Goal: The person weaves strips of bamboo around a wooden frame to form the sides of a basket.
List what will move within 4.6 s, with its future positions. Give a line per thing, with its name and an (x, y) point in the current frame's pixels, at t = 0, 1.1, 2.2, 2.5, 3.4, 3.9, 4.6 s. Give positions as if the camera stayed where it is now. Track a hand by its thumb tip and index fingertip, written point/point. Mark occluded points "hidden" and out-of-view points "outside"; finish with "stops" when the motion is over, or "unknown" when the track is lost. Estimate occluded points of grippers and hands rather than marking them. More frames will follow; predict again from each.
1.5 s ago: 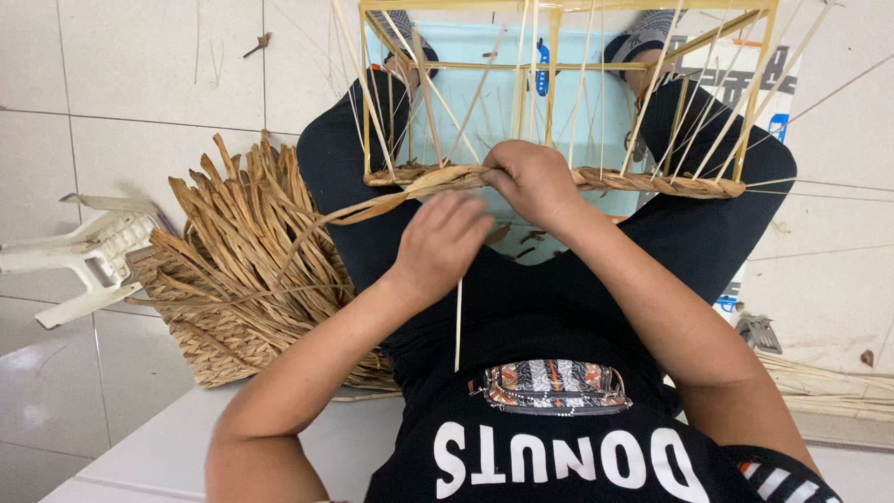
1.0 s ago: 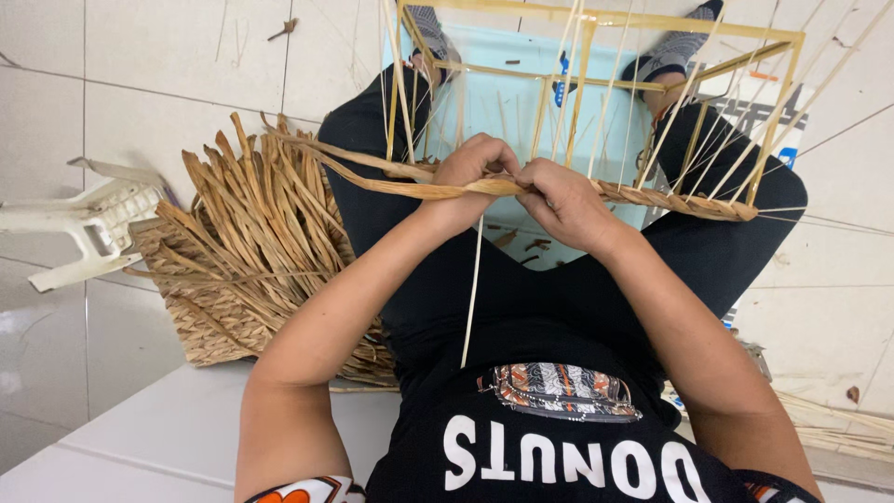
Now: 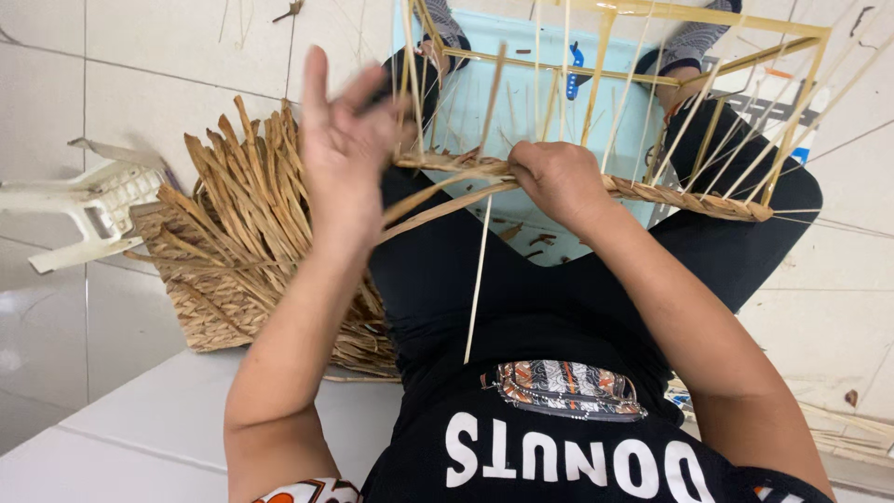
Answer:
narrow brown weaving strip: (405, 205) (346, 219) (355, 220) (379, 197) (363, 237) (345, 238) (355, 231)
wide tan weaving strip: (433, 214) (365, 205) (450, 251) (462, 290) (465, 209) (358, 200) (391, 171)
left hand: (384, 121)/(314, 56) (458, 161)/(451, 164) (472, 201)/(476, 200) (483, 202)/(498, 199) (445, 182)/(446, 179) (450, 181)/(450, 174) (458, 186)/(470, 166)
right hand: (515, 167)/(519, 167) (527, 159)/(540, 151) (506, 183)/(506, 173) (498, 181)/(498, 169) (501, 154)/(502, 153) (504, 146)/(518, 158) (484, 172)/(493, 164)

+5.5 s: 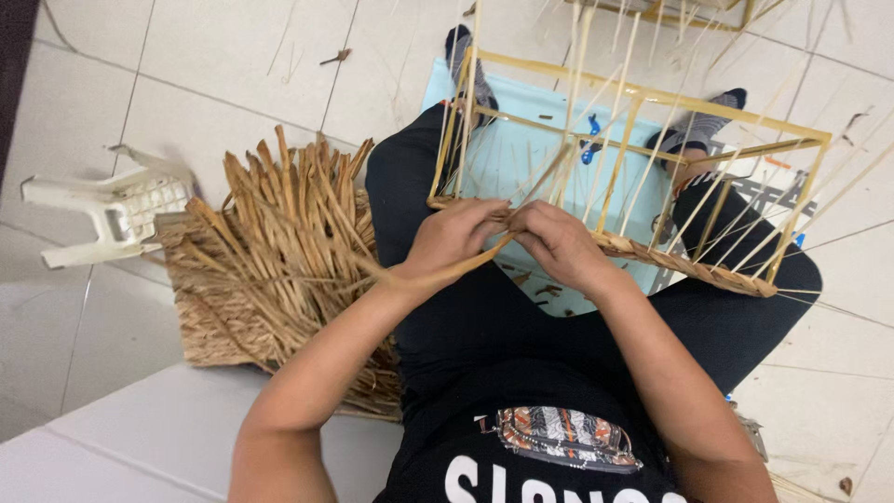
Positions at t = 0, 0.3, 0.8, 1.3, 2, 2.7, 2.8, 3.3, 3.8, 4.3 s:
yellow basket frame with woven base and thin stakes: (622, 170) (621, 167) (621, 172) (632, 176) (661, 193) (675, 194) (677, 192) (679, 202) (668, 200) (671, 199)
narrow brown weaving strip: (392, 263) (393, 265) (467, 245) (379, 225) (492, 272) (381, 251) (389, 261) (431, 247) (422, 248) (415, 217)
wide tan weaving strip: (440, 277) (426, 189) (380, 183) (468, 259) (486, 250) (522, 240) (521, 243) (415, 191) (408, 367) (537, 280)
left hand: (501, 223)/(506, 208) (491, 216)/(492, 208) (468, 205)/(472, 168) (468, 215)/(458, 201) (478, 252)/(467, 240) (497, 229)/(499, 226) (493, 230)/(496, 224) (520, 275)/(534, 263) (530, 251)/(528, 243) (486, 244)/(486, 221)
right hand: (516, 238)/(514, 229) (524, 229)/(519, 218) (502, 235)/(500, 221) (515, 225)/(512, 222) (538, 248)/(533, 241) (548, 233)/(556, 227) (562, 229)/(585, 226) (536, 249)/(545, 243) (534, 270)/(537, 260) (525, 251)/(516, 239)

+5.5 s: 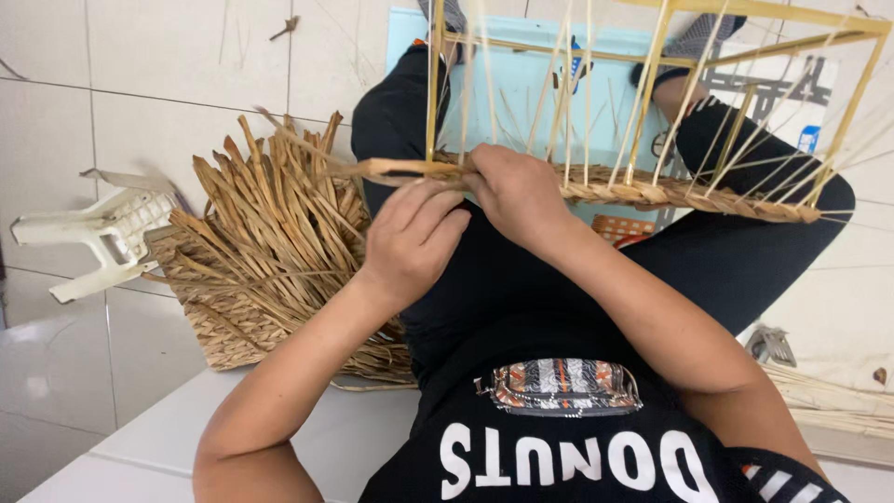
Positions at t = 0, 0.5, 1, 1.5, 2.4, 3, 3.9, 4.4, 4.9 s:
yellow basket frame with woven base and thin stakes: (643, 105) (638, 97) (634, 95) (626, 97) (616, 91) (591, 131) (550, 118) (523, 75) (533, 89)
narrow brown weaving strip: (377, 179) (439, 211) (420, 209) (436, 204) (315, 133) (310, 156) (304, 184) (303, 145) (298, 144)
wide tan weaving strip: (370, 166) (356, 130) (394, 88) (501, 88) (447, 147) (419, 178) (364, 187) (356, 180) (354, 183)
long tan weaving strip: hidden hidden hidden hidden hidden hidden hidden (262, 180) (207, 163)
left hand: (455, 216)/(455, 208) (423, 164)/(429, 170) (388, 148)/(336, 93) (415, 181)/(415, 181) (411, 181)/(407, 175) (416, 144)/(425, 119) (253, 182)/(259, 173) (286, 219)/(275, 219) (212, 185)/(215, 173)
right hand: (466, 177)/(476, 170) (472, 175)/(479, 163) (452, 176)/(450, 171) (451, 173)/(449, 168) (434, 172)/(441, 165) (427, 164)/(428, 164) (423, 155)/(416, 136) (440, 156)/(429, 140) (430, 164)/(418, 158)

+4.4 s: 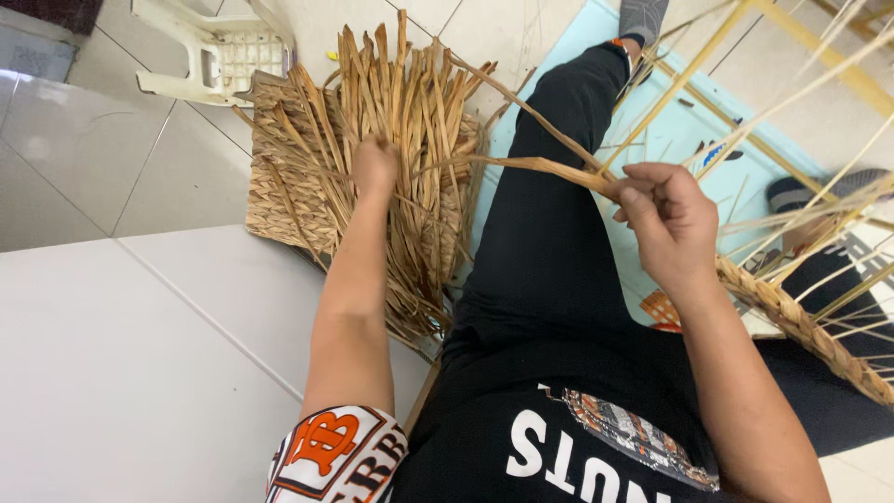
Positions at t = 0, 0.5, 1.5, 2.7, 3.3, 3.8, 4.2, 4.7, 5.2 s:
yellow basket frame with woven base and thin stakes: (782, 175) (793, 195) (821, 207) (803, 206) (804, 211) (812, 212) (806, 211) stops
narrow brown weaving strip: (524, 108) (526, 106) (522, 98) (522, 98) (488, 151) (484, 126) (498, 120) (479, 147) (535, 143)
wide tan weaving strip: (531, 163) (533, 167) (543, 175) (573, 189) (574, 199) (541, 190) (530, 183) (548, 186) (524, 183)
long tan weaving strip: (394, 98) (407, 64) (542, 124) (445, 166) (453, 161) (425, 172) (511, 177) (433, 165) (428, 166)
left hand: (392, 145)/(381, 139) (397, 87)/(405, 77) (375, 49)/(349, 17) (588, 174)/(589, 168) (562, 201)/(565, 177) (572, 174)/(567, 163) (500, 144)/(508, 146) (535, 179)/(562, 153) (524, 158)/(529, 140)
right hand: (629, 191)/(628, 171) (620, 194)/(613, 182) (758, 164)/(749, 172) (606, 185)/(619, 181) (601, 191)/(606, 187) (606, 172)/(610, 158) (568, 180)/(572, 178) (569, 171)/(578, 172) (572, 170)/(579, 172)

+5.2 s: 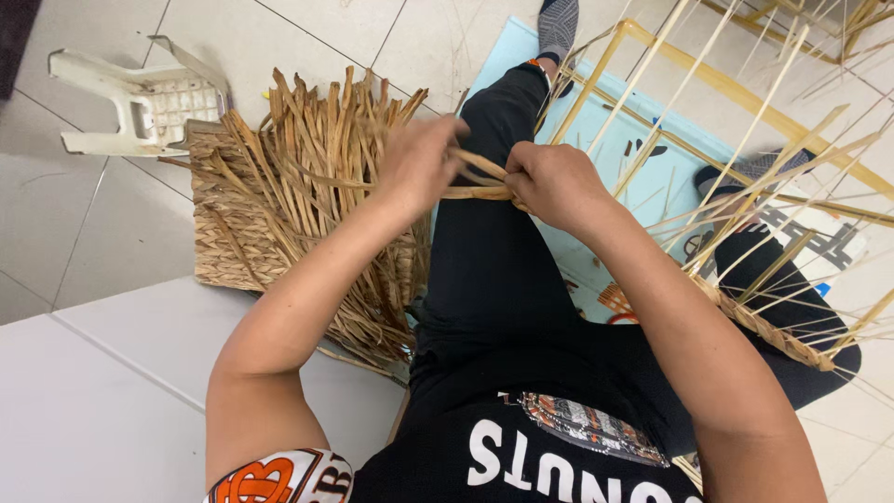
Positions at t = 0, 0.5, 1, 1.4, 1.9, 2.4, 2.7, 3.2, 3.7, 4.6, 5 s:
yellow basket frame with woven base and thin stakes: (712, 193) (712, 189) (724, 183) (713, 178) (834, 147) (782, 175) (708, 221) (704, 230) (703, 227) (655, 197) (655, 191)
narrow brown weaving strip: (464, 156) (433, 140) (477, 122) (660, 70) (704, 158) (733, 217) (664, 277) (653, 290) (647, 285) (604, 282) (622, 348)
wide tan weaving strip: (468, 194) (488, 195) (461, 219) (568, 263) (695, 352) (808, 431) (723, 428) (703, 431) (700, 429) (669, 420) (662, 412)
long tan weaving strip: (370, 187) (379, 194) (446, 224) (576, 218) (757, 254) (639, 451) (625, 466) (604, 444) (597, 446) (597, 454) (592, 446)
left hand: (463, 170)/(466, 153) (480, 191)/(472, 193) (433, 172)/(455, 180) (508, 82)/(519, 97) (618, 7)/(618, 19) (634, 135)/(628, 132) (573, 189)/(568, 189) (567, 202)/(563, 179) (560, 210)/(559, 182) (726, 309)/(737, 301) (712, 340)/(690, 326)
right hand: (508, 178)/(516, 179) (509, 171)/(517, 170) (555, 134)/(567, 134) (839, 100)/(838, 108) outside outside (783, 344)/(790, 340) (764, 350)/(773, 348) (759, 348)/(768, 346) (737, 342)/(745, 336) (736, 333)/(746, 324)

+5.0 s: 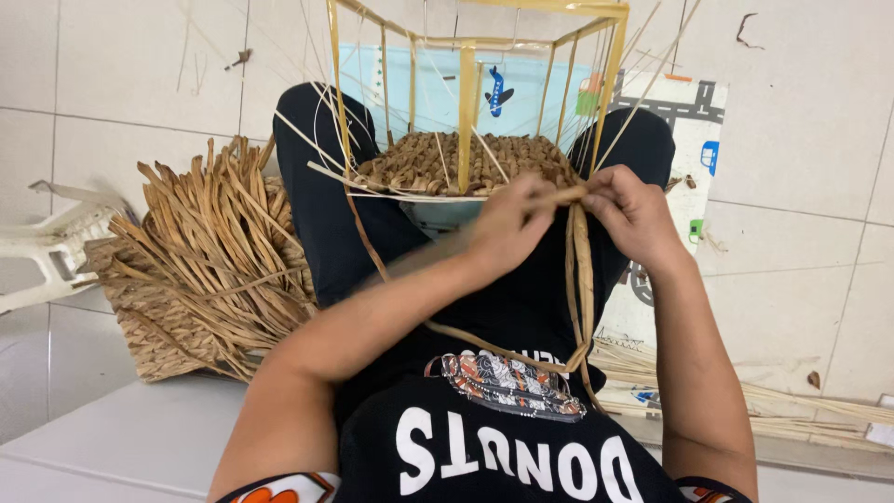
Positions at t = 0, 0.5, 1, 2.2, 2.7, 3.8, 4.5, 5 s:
narrow brown weaving strip: (447, 245) (391, 247) (433, 250) (443, 267) (501, 250) (442, 298) (456, 288) (538, 221)
wide tan weaving strip: (573, 300) (572, 303) (575, 303) (476, 132) (523, 135) (435, 132) (409, 214) (421, 215)
long tan weaving strip: (517, 356) (508, 357) (504, 355) (450, 113) (476, 84) (412, 94) (382, 188) (387, 184)
left hand: (564, 212)/(545, 210) (547, 183)/(541, 180) (533, 215)/(541, 205) (289, 51)/(348, 72) (489, 229)/(489, 221) (563, 205)/(589, 215) (484, 216)/(493, 207) (514, 233)/(509, 231)
right hand: (588, 199)/(592, 187) (561, 212)/(559, 198) (570, 182)/(568, 182) (548, 201)/(556, 192) (558, 206)/(570, 197) (549, 216)/(548, 201) (552, 181)/(545, 172) (549, 182)/(547, 177)

